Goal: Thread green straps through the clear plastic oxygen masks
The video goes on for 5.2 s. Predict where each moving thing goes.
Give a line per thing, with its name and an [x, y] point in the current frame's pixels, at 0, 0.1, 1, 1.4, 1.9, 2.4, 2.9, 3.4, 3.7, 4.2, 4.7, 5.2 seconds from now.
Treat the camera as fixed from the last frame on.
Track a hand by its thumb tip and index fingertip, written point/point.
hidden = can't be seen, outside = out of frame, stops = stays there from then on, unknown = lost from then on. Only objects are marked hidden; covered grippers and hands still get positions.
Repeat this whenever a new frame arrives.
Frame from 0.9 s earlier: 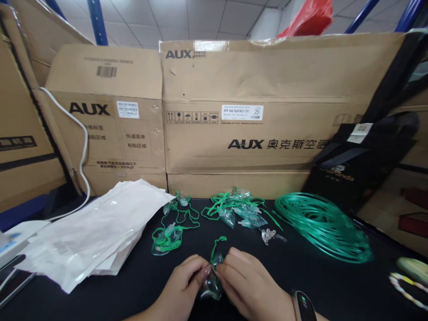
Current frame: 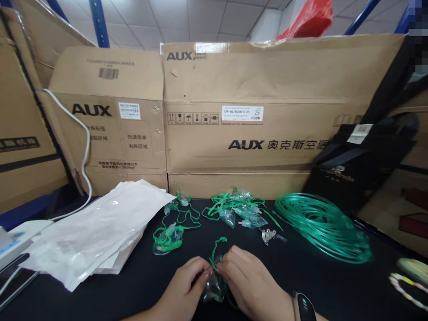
clear plastic oxygen mask: [214, 284] [214, 284] [218, 293] [227, 277] [216, 262] [220, 277] [201, 265] [204, 281] [200, 273] [198, 269] stops
green elastic strap: [214, 253] [214, 253] [217, 255] [222, 271] [206, 258] [207, 270] [211, 273] [241, 246] [237, 242] [234, 235] [238, 241] [241, 241]
clear plastic oxygen mask: [253, 220] [253, 220] [253, 220] [253, 220] [253, 220] [253, 220] [253, 220] [253, 220] [252, 220] [260, 235] stops
left hand: [212, 268]/[210, 286] [211, 268]/[210, 286] [216, 276]/[212, 293] [217, 269]/[216, 290] [203, 257]/[209, 261] [221, 281]/[216, 282] [199, 244]/[199, 251] [205, 255]/[200, 269] [204, 249]/[200, 262] [200, 245]/[198, 257] stops
right hand: [228, 270]/[220, 277] [224, 268]/[218, 274] [217, 259]/[221, 273] [227, 235]/[227, 248] [224, 239]/[207, 293] [220, 245]/[214, 267] [220, 293]/[206, 293] [245, 212]/[240, 218] [255, 207]/[249, 204] [260, 209]/[259, 202] [273, 206]/[274, 201] [287, 208]/[290, 201]

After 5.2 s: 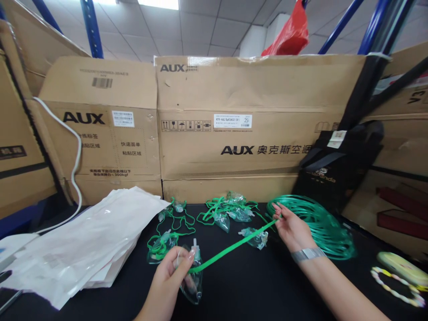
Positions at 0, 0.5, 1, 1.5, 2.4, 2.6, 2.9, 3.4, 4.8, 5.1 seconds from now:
clear plastic oxygen mask: [193, 276] [193, 276] [193, 277] [194, 279] [195, 279] [195, 279] [196, 280] [195, 280] [197, 283] [197, 284]
green elastic strap: [236, 245] [236, 258] [235, 263] [236, 266] [238, 270] [238, 270] [237, 270] [238, 270] [241, 272] [240, 273]
left hand: [194, 250]/[192, 264] [194, 251]/[191, 264] [195, 252]/[191, 267] [195, 252]/[191, 266] [197, 254]/[192, 267] [197, 254]/[192, 268] [197, 253]/[193, 267] [197, 254]/[193, 267] [198, 257]/[194, 269] [199, 258]/[195, 270]
right hand: [278, 210]/[280, 203] [269, 208]/[272, 207] [260, 215]/[260, 205] [258, 214]/[254, 204] [253, 216]/[253, 207] [253, 218]/[252, 207] [253, 222]/[249, 208] [247, 215]/[245, 207] [244, 219]/[243, 214] [243, 218]/[242, 214]

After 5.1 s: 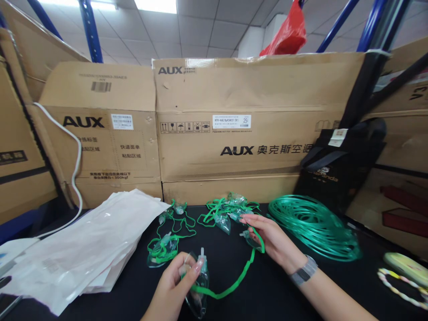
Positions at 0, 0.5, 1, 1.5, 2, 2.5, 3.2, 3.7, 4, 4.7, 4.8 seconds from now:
clear plastic oxygen mask: [198, 288] [202, 288] [205, 290] [211, 301] stops
green elastic strap: [242, 276] [243, 279] [246, 279] [249, 282] stops
left hand: [200, 261]/[195, 274] [204, 267]/[199, 279] [208, 275]/[202, 285] [221, 305]/[210, 306] stops
right hand: [244, 220]/[243, 215] [244, 221]/[243, 216] [243, 223]/[242, 217] [240, 225]/[239, 221] [241, 226]/[240, 220] [242, 225]/[241, 219] [241, 226]/[240, 220] [240, 226]/[239, 221] [239, 227]/[237, 222] stops

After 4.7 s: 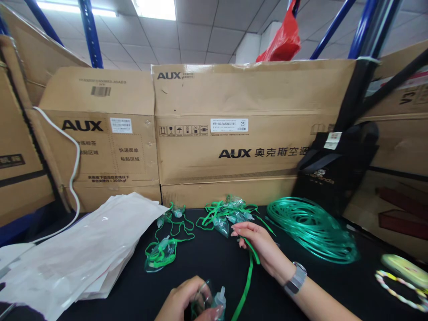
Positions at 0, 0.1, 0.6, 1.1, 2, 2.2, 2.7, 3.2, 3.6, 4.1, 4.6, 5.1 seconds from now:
clear plastic oxygen mask: [209, 302] [209, 303] [210, 303] [211, 303] [208, 298] [206, 295] [204, 292] [202, 288] [200, 285] [196, 281] [196, 278] [192, 286]
green elastic strap: [247, 284] [247, 284] [247, 284] [248, 285] [249, 288] [248, 290] [250, 297] [247, 277] [243, 261] [233, 301] [217, 307] [201, 318]
left hand: [219, 310]/[208, 309] [219, 309]/[208, 308] [221, 311]/[208, 311] [221, 311]/[209, 310] [213, 295]/[206, 299] [209, 284]/[203, 292] [206, 280]/[201, 289] [205, 272]/[202, 281] [205, 270]/[200, 278] [196, 262]/[193, 272] [191, 256]/[195, 262] [192, 267]/[191, 270]
right hand: [236, 229]/[234, 228] [236, 230]/[234, 227] [236, 231]/[233, 228] [236, 231]/[233, 229] [236, 229]/[235, 227] [237, 229]/[234, 227] [237, 227]/[233, 221] [231, 234]/[223, 223] [227, 235]/[221, 229] [223, 240]/[218, 233] [212, 264]/[217, 270] [205, 282]/[213, 288]

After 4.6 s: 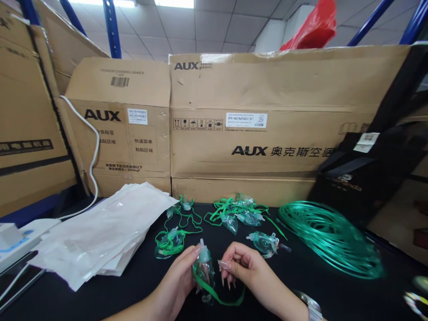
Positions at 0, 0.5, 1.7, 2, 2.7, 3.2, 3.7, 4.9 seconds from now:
clear plastic oxygen mask: [205, 271] [200, 278] [203, 289] [201, 287] [198, 290] [198, 291] [200, 293] [197, 297]
green elastic strap: [224, 302] [208, 310] [194, 315] [193, 312] [191, 314] [192, 314] [192, 317] [187, 320]
left hand: [200, 249]/[204, 256] [200, 260]/[199, 263] [224, 294]/[209, 284] [213, 278]/[206, 277] [205, 275]/[203, 275] [206, 273]/[203, 273] [211, 279]/[207, 279] [210, 286]/[210, 286]
right hand: [221, 260]/[225, 267] [214, 276]/[220, 283] [212, 287]/[221, 291] [209, 286]/[220, 292] [210, 280]/[218, 285] [210, 283]/[218, 288] [210, 285]/[219, 293] [206, 292]/[217, 297]

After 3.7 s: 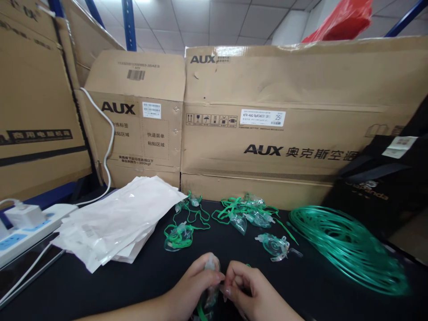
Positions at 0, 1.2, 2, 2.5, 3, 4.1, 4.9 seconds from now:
clear plastic oxygen mask: [210, 290] [207, 293] [205, 287] [221, 284] [228, 289] [232, 293] [221, 278]
green elastic strap: [201, 312] [196, 314] [199, 310] [249, 304] [259, 300] [278, 309] [233, 303]
left hand: [221, 277]/[217, 276] [220, 283]/[220, 284] [213, 258]/[213, 272] [235, 291]/[231, 283] [239, 316]/[237, 288] [243, 306]/[233, 304] [219, 255]/[223, 266]
right hand: [219, 282]/[228, 291] [217, 289]/[225, 295] [217, 276]/[227, 282] [224, 256]/[224, 279] [226, 264]/[235, 277] [252, 228]/[260, 247] [230, 273]/[220, 254]

